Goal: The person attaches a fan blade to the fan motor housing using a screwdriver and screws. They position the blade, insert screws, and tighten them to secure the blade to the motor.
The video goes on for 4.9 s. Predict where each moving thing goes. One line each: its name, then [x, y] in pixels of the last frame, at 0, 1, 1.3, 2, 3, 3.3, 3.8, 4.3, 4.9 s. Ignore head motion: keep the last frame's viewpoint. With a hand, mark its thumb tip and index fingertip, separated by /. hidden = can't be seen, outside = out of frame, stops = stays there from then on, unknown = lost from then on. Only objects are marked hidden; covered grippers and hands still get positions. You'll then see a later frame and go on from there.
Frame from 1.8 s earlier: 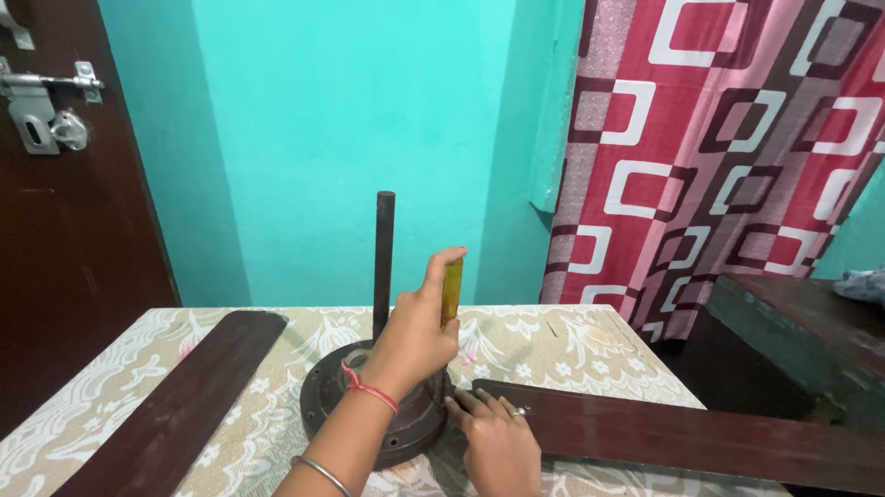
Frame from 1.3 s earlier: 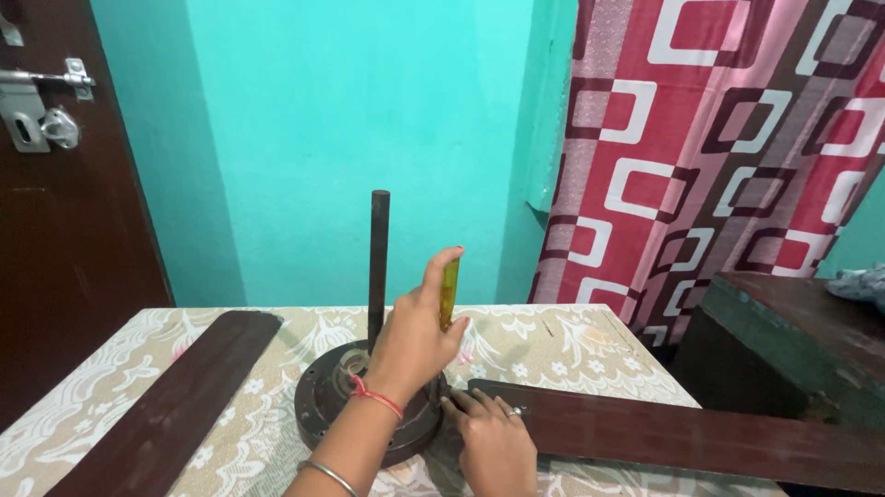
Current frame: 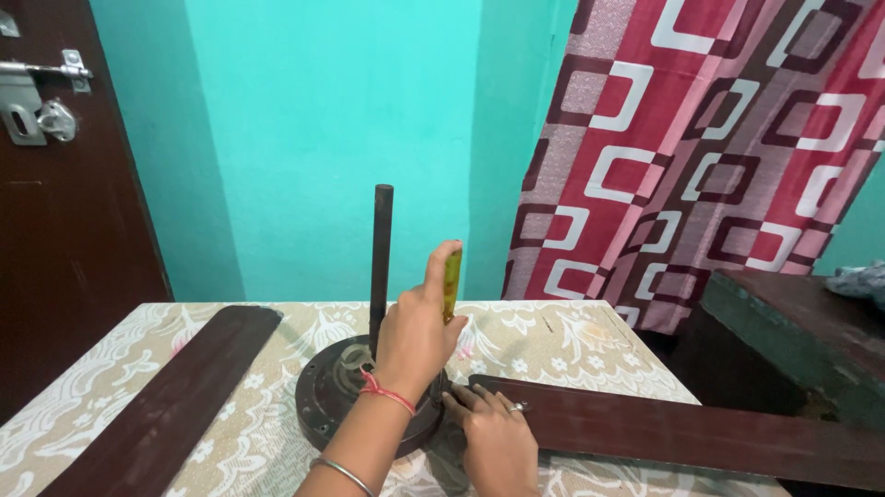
yellow-handled screwdriver: [451, 284] [434, 288] [431, 286] [438, 287] [440, 285] stops
left hand: [465, 322]/[452, 240] [448, 325]/[428, 242] [448, 324]/[427, 241] [447, 327]/[433, 242] [451, 322]/[442, 235] [454, 324]/[452, 237] [452, 322]/[446, 236] stops
right hand: [478, 427]/[448, 393] [475, 424]/[449, 390] [465, 415]/[451, 387] [461, 419]/[450, 390] stops

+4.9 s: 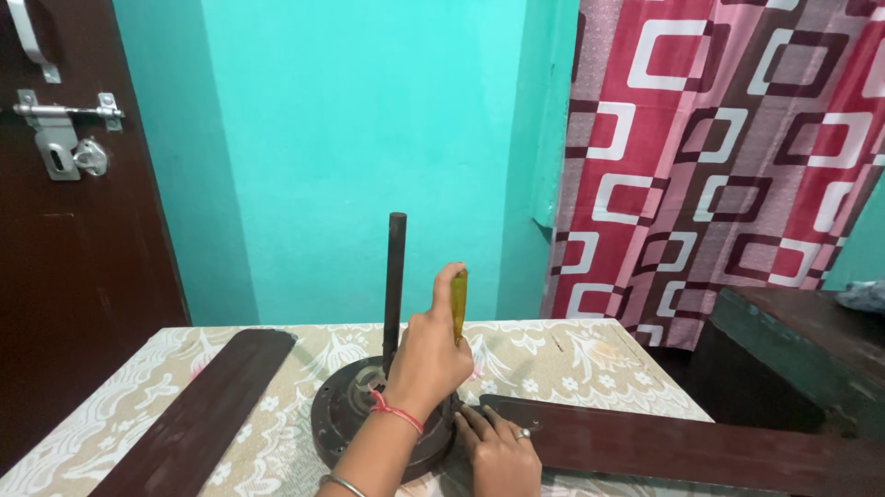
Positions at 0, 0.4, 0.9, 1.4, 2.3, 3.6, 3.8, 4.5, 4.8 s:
yellow-handled screwdriver: [458, 304] [459, 302] [458, 301] [462, 301] [476, 301] [450, 305] [467, 313] [464, 311] [455, 308]
left hand: [462, 341]/[455, 262] [471, 341]/[457, 264] [472, 342]/[458, 259] [465, 341]/[462, 259] [474, 341]/[478, 261] [456, 337]/[448, 260] [476, 343]/[466, 268] [472, 345]/[455, 274] [459, 344]/[444, 270]

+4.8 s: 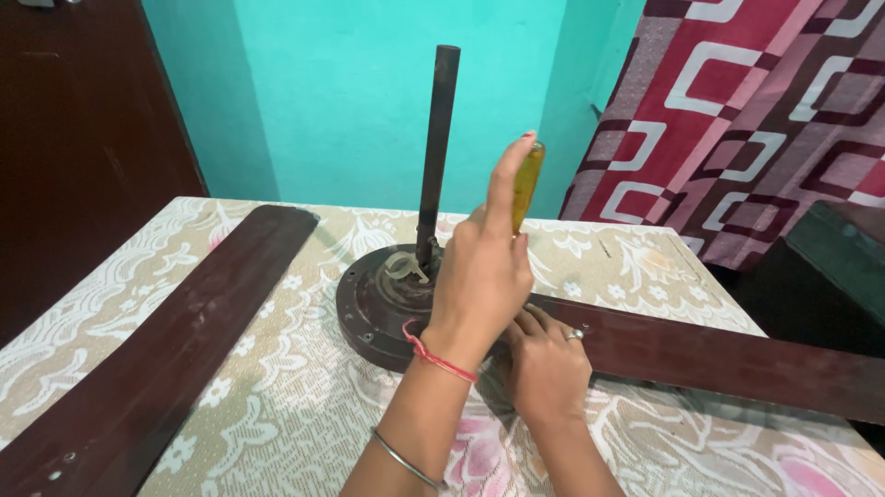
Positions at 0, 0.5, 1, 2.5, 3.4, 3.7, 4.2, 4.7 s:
yellow-handled screwdriver: [526, 189] [510, 188] [507, 193] [501, 195] [532, 197] [532, 191] [525, 184] [525, 188]
left hand: [521, 235]/[520, 133] [511, 235]/[505, 131] [511, 231]/[505, 132] [513, 232]/[504, 128] [526, 246]/[549, 136] [529, 237]/[543, 127] [521, 233]/[531, 122] [523, 234]/[530, 126]
right hand: [511, 357]/[505, 323] [520, 352]/[506, 311] [521, 355]/[505, 312] [524, 349]/[504, 302] [515, 347]/[502, 307] stops

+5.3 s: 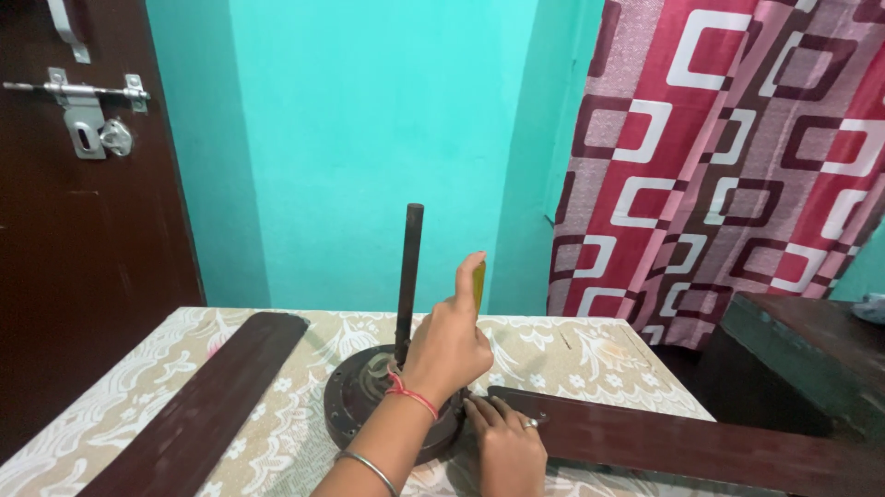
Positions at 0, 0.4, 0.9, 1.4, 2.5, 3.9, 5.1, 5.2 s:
yellow-handled screwdriver: [478, 290] [481, 302] [481, 293] [486, 296] [474, 299] [476, 300] [473, 309] [470, 315]
left hand: [472, 332]/[478, 253] [486, 333]/[489, 257] [483, 328]/[479, 249] [490, 331]/[484, 253] [482, 331]/[473, 253] [486, 331]/[481, 252] [478, 341]/[461, 277] [475, 341]/[458, 292]

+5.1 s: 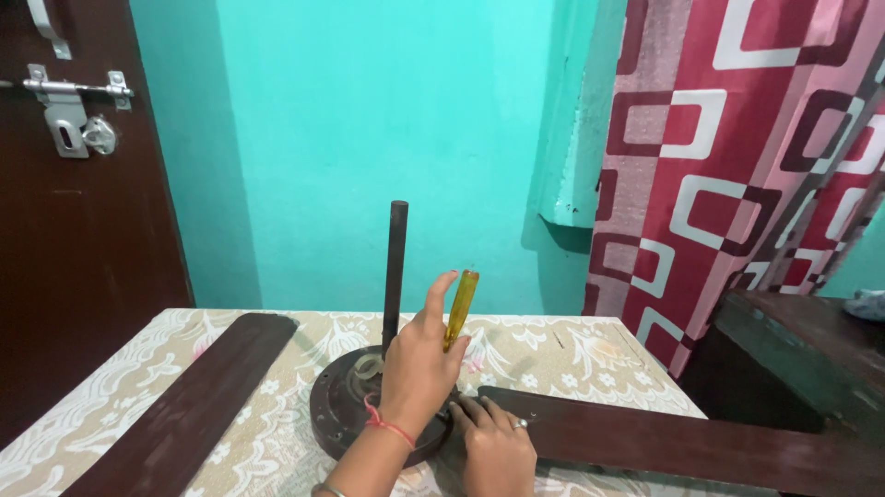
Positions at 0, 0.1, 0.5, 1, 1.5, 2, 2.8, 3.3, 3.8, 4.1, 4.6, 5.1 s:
yellow-handled screwdriver: [460, 308] [458, 313] [441, 347] [445, 390] [464, 407] [477, 426] [484, 434] stops
left hand: [466, 340]/[448, 275] [462, 340]/[445, 290] [437, 374]/[426, 346] [420, 421]/[422, 379] [442, 429]/[439, 390] [449, 449]/[457, 406] [451, 444]/[462, 413] [451, 443]/[460, 411] [453, 446]/[462, 413] [453, 448]/[462, 413] [449, 449]/[461, 412] [461, 456]/[462, 413]
right hand: [471, 431]/[458, 403] [468, 431]/[456, 402] [450, 449]/[440, 406] [464, 440]/[448, 419] [470, 443]/[455, 421] [511, 488]/[495, 467] [616, 463]/[618, 447] [599, 464]/[612, 431] [626, 462]/[636, 439] [637, 468]/[649, 450] [641, 453]/[642, 423] [653, 456]/[659, 435]

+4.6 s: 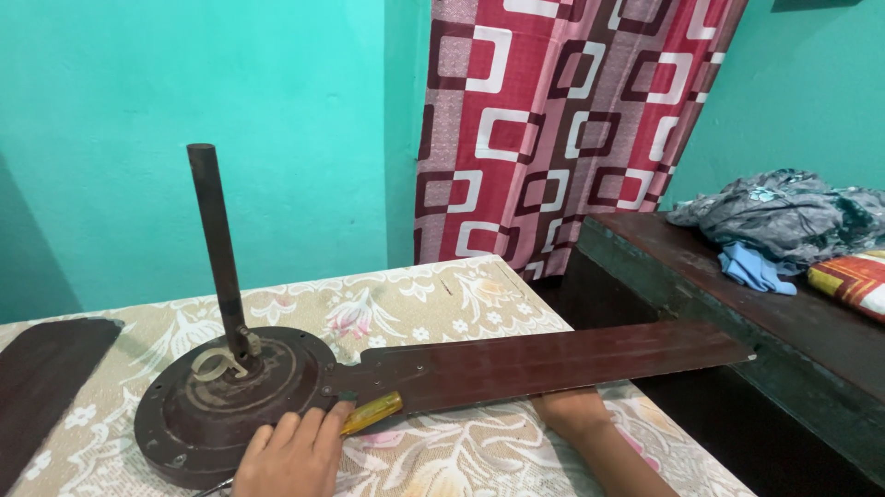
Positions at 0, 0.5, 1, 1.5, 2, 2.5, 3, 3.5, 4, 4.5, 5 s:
yellow-handled screwdriver: [369, 413] [369, 412] [372, 412] [345, 401] outside outside [189, 383] [331, 413] [329, 408] [327, 404] [332, 401]
small metal screw: hidden hidden hidden [406, 472] outside outside outside hidden hidden hidden hidden
small metal screw: hidden hidden hidden [553, 413] hidden hidden hidden hidden hidden [612, 405] [502, 408]
left hand: [332, 439]/[340, 395] [346, 443]/[342, 397] [356, 443]/[344, 395] [334, 420]/[308, 394] outside outside [177, 402]/[149, 384] [318, 428]/[297, 397] [311, 433]/[299, 395] [308, 434]/[291, 403] [319, 418]/[295, 394]
right hand: [527, 386]/[525, 358] [537, 385]/[541, 364] [552, 375]/[556, 391] [421, 471]/[466, 478] outside outside outside/[333, 491] [567, 435]/[517, 391] [586, 431]/[572, 417] [616, 409]/[606, 401] [517, 407]/[499, 402]

